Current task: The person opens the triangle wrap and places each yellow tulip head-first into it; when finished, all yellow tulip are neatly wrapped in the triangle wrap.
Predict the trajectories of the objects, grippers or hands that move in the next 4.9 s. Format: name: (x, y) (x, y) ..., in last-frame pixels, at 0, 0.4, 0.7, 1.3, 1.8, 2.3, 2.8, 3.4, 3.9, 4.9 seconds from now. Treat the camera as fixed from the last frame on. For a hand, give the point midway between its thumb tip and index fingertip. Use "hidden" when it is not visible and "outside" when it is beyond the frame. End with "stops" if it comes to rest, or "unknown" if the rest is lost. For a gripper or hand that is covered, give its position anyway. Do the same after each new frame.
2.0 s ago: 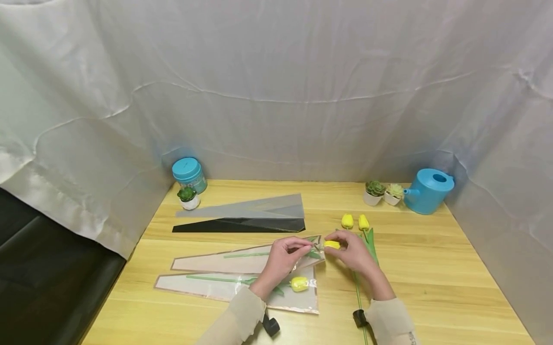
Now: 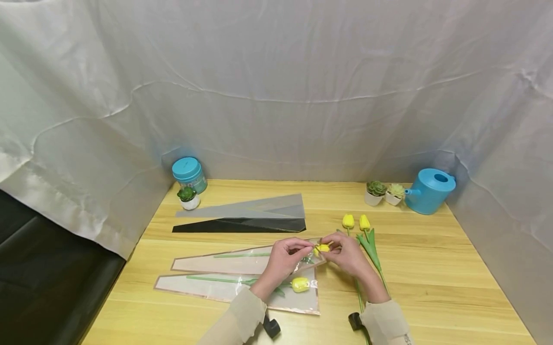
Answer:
yellow tulip: (308, 250) (308, 250) (308, 250) (306, 250) (306, 250) (304, 251) (302, 251) (299, 252) (297, 252) (294, 254)

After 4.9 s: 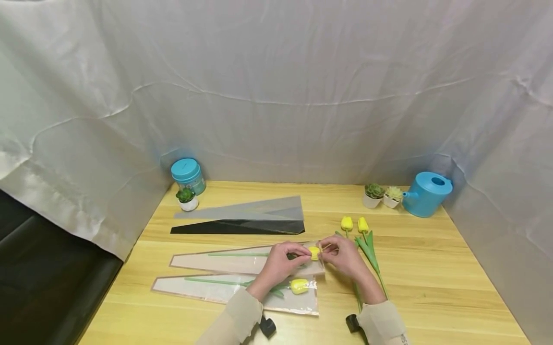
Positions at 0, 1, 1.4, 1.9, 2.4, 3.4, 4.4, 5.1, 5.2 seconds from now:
left hand: (313, 256) (299, 247) (273, 236) (264, 216) (273, 207) (283, 219) (290, 227) (301, 226) (301, 226)
right hand: (320, 251) (331, 244) (349, 237) (368, 244) (382, 267) (378, 275) stops

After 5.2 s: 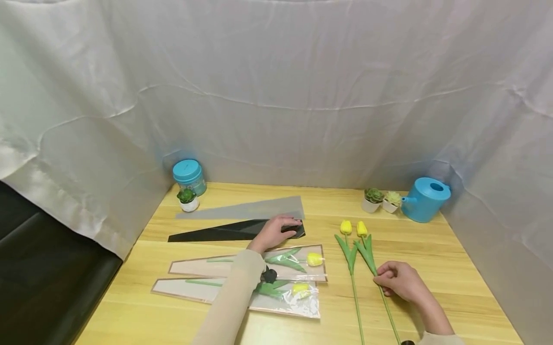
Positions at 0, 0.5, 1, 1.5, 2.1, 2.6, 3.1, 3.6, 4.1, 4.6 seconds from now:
black triangle wrap: (242, 230) (241, 230) (240, 233) (240, 240) (245, 236) (247, 235) (245, 237) (242, 244) stops
yellow tulip: (374, 270) (374, 270) (374, 270) (374, 270) (377, 272) (380, 270) (382, 249) (379, 233) (369, 220) (373, 217)
left hand: (300, 228) (299, 232) (297, 227) (299, 232) (301, 236) stops
right hand: (377, 278) (377, 279) (377, 278) (378, 278) (381, 281) (382, 279) (380, 255) (372, 237) (358, 223) (362, 219)

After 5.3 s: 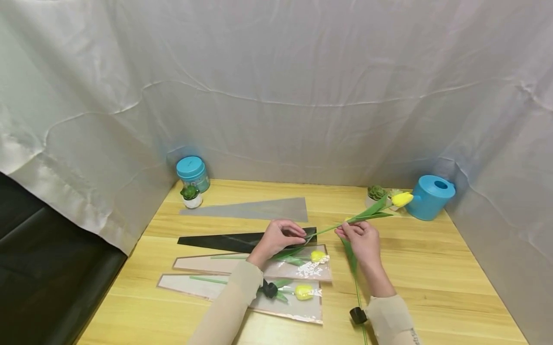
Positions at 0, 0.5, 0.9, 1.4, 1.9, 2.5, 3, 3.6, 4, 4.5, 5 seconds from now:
yellow tulip: (352, 219) (348, 221) (345, 222) (342, 221) (333, 224) (329, 231) (322, 234) stops
right hand: (345, 224) (340, 225) (336, 226) (332, 226) (324, 229) (320, 235) (338, 227) (359, 219) (357, 222) (356, 234) (357, 236)

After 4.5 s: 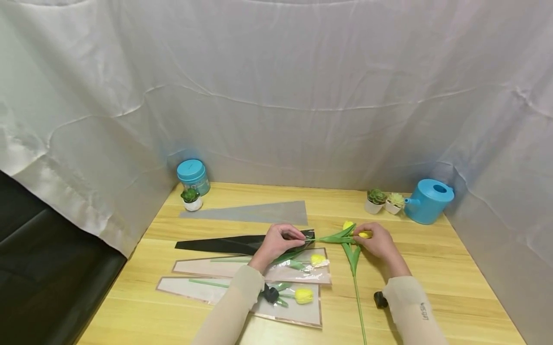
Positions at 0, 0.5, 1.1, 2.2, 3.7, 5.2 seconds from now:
yellow tulip: (321, 240) (322, 239) (316, 239) (311, 239) (312, 241) (301, 244)
right hand: (355, 237) (357, 239) (345, 235) (330, 236) (331, 236) (322, 241)

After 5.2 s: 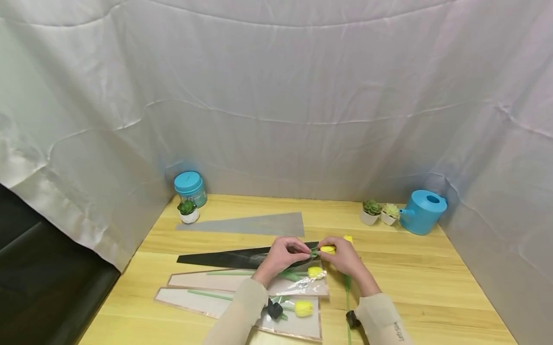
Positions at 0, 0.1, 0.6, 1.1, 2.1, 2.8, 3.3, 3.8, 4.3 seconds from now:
yellow tulip: (298, 254) (298, 254) (295, 253) (294, 251) (292, 255) (287, 259) stops

